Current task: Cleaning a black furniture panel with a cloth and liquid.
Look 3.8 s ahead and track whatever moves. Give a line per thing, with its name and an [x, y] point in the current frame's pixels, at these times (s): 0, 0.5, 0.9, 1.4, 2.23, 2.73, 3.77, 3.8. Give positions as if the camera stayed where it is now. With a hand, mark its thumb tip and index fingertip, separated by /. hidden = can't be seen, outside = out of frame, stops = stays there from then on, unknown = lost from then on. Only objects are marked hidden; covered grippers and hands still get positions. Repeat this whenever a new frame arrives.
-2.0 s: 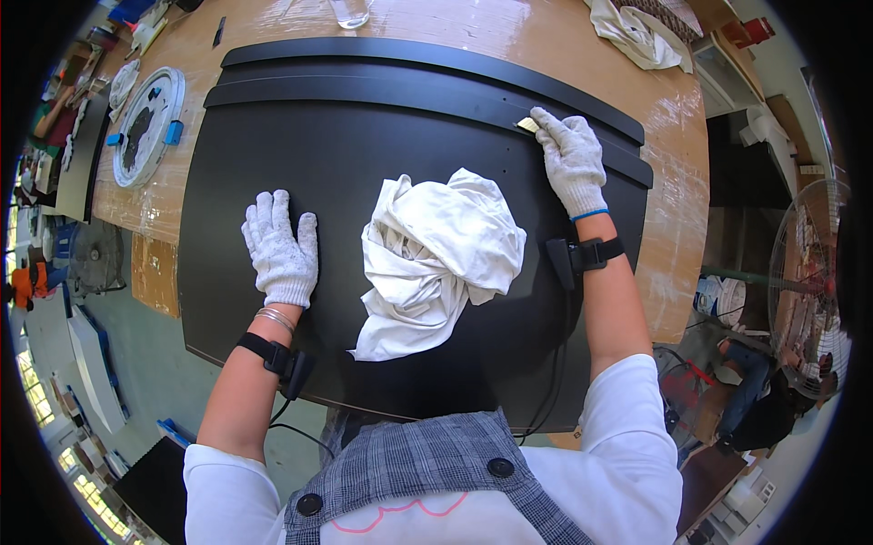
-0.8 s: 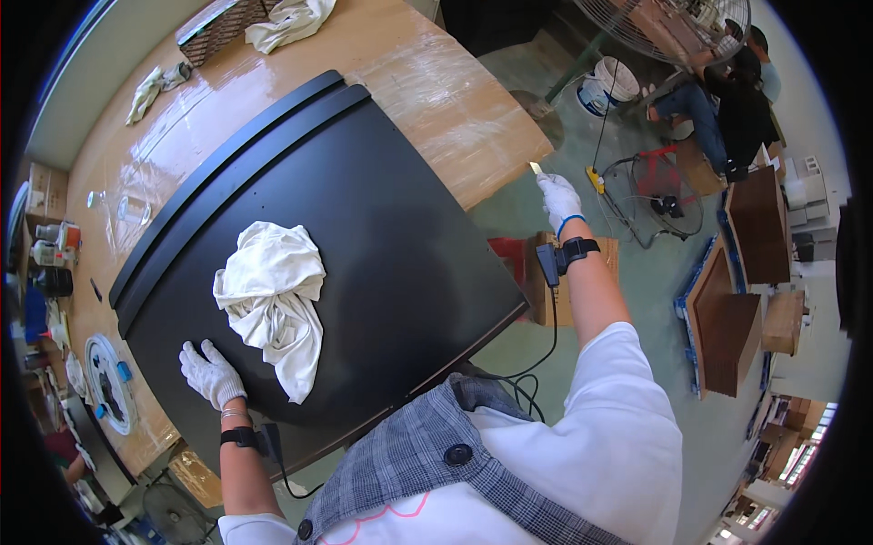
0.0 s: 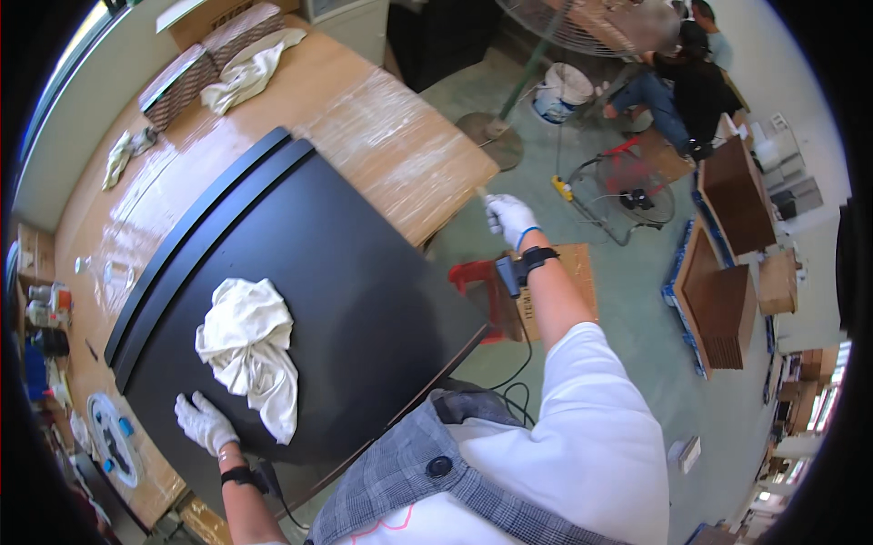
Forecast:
small flat scraper blade: [482, 193] [476, 196] [405, 173] [145, 236] stops
large white wiping cloth: [250, 347] [250, 347] [250, 347] [250, 347] [339, 228] [505, 328] [237, 516] [246, 524]
left hand: [195, 394]/[179, 397] [198, 393]/[182, 395] [205, 388]/[186, 390] [213, 389]/[193, 391] [206, 393]/[188, 396] [212, 392]/[190, 387] [260, 536]/[247, 534] [260, 537]/[247, 534]
right hand: [487, 199]/[489, 203] [481, 198]/[484, 207] [433, 151]/[430, 152] [186, 174]/[201, 158] [330, 218]/[326, 183] [524, 303]/[534, 290] [278, 539]/[268, 539] outside

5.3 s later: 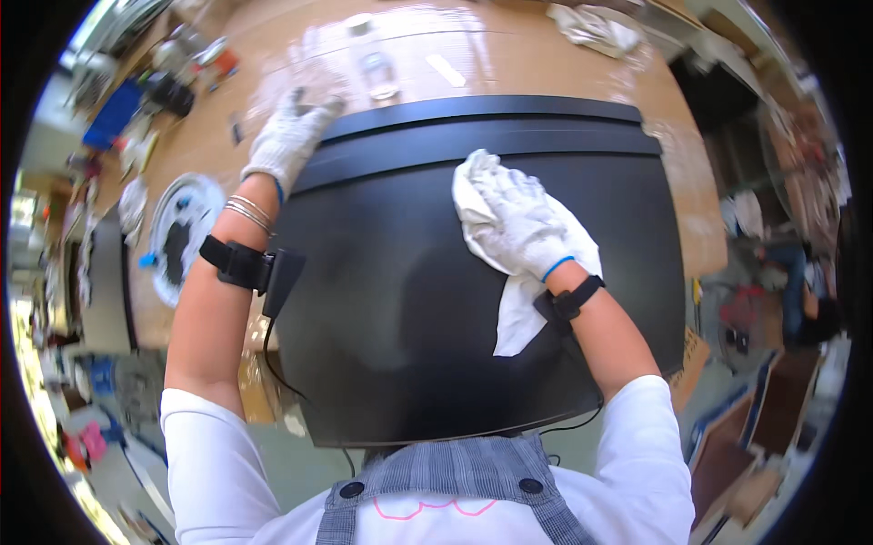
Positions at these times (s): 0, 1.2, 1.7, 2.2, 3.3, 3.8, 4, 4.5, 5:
large white wiping cloth: [518, 245] [589, 247] [590, 219] [569, 225] [573, 222] [572, 227] [574, 227] [582, 228] [593, 239]
clear plastic bottle with white cap: [374, 65] [284, 149] [247, 386] [306, 379] [308, 341] [301, 255] [296, 245] [283, 149] [300, 65]
left hand: [337, 106]/[296, 92] [292, 148]/[289, 123] [267, 391]/[232, 359] [331, 381]/[285, 360] [316, 359]/[292, 325] [303, 268]/[288, 240] [295, 256]/[283, 231] [305, 165]/[266, 138] [325, 62]/[294, 55]
right hand: [481, 226]/[481, 176] [568, 214]/[585, 173] [566, 198]/[581, 159] [547, 216]/[542, 173] [560, 222]/[558, 179] [564, 228]/[560, 186] [565, 230]/[562, 188] [560, 220]/[567, 180] [577, 219]/[585, 190]

